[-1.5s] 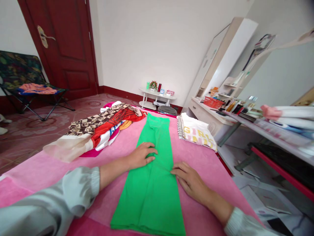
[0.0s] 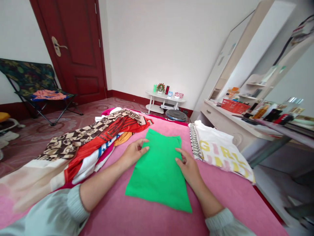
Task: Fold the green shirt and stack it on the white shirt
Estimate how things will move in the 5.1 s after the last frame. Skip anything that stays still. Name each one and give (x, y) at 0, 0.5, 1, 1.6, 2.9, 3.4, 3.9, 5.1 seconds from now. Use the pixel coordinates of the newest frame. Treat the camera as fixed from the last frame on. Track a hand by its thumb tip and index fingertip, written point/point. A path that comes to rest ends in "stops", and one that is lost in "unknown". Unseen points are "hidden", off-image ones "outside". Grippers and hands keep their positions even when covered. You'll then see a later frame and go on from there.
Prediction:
left hand: (150, 150)/(148, 144) (151, 142)/(153, 136) (160, 146)/(160, 137) (166, 159)/(163, 147) (160, 168)/(163, 158) (177, 149)/(179, 147) (177, 137)/(181, 139) (141, 184)/(133, 182)
right hand: (177, 160)/(176, 151) (178, 148)/(176, 140) (175, 147)/(176, 138) (168, 156)/(171, 147) (166, 169)/(170, 158) (166, 170)/(168, 158) (166, 170)/(168, 158) (165, 165)/(169, 162)

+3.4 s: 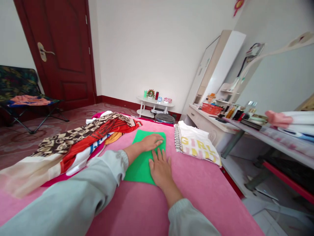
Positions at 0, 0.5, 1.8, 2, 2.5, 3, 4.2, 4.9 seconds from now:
green shirt: (146, 157) (146, 157) (145, 155) (146, 156) (144, 151) (127, 136) (140, 166) (141, 165)
left hand: (161, 142)/(163, 141) (162, 134)/(165, 135) (129, 171)/(122, 170) (132, 170)/(127, 169) (133, 169)/(130, 166) (126, 156)/(122, 156) (127, 145)/(128, 142) (135, 138)/(135, 135)
right hand: (151, 159)/(153, 150) (151, 159)/(153, 150) (150, 155)/(154, 154) (134, 138)/(141, 139) (138, 137)/(139, 137) (150, 125)/(149, 125) (111, 206)/(109, 182) (113, 203)/(111, 180)

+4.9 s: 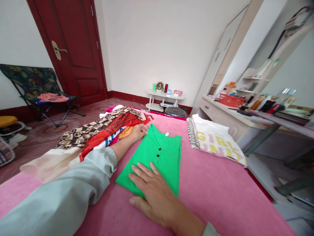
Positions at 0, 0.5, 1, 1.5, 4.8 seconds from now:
green shirt: (156, 161) (154, 166) (156, 168) (159, 169) (214, 133)
left hand: (148, 133)/(148, 130) (141, 158)/(142, 147) (138, 167)/(141, 156) (146, 173)/(154, 159) (156, 144)/(158, 139)
right hand: (131, 201)/(128, 176) (170, 159)/(164, 154) (176, 161)/(179, 154) (171, 166)/(172, 155) (200, 128)/(203, 125)

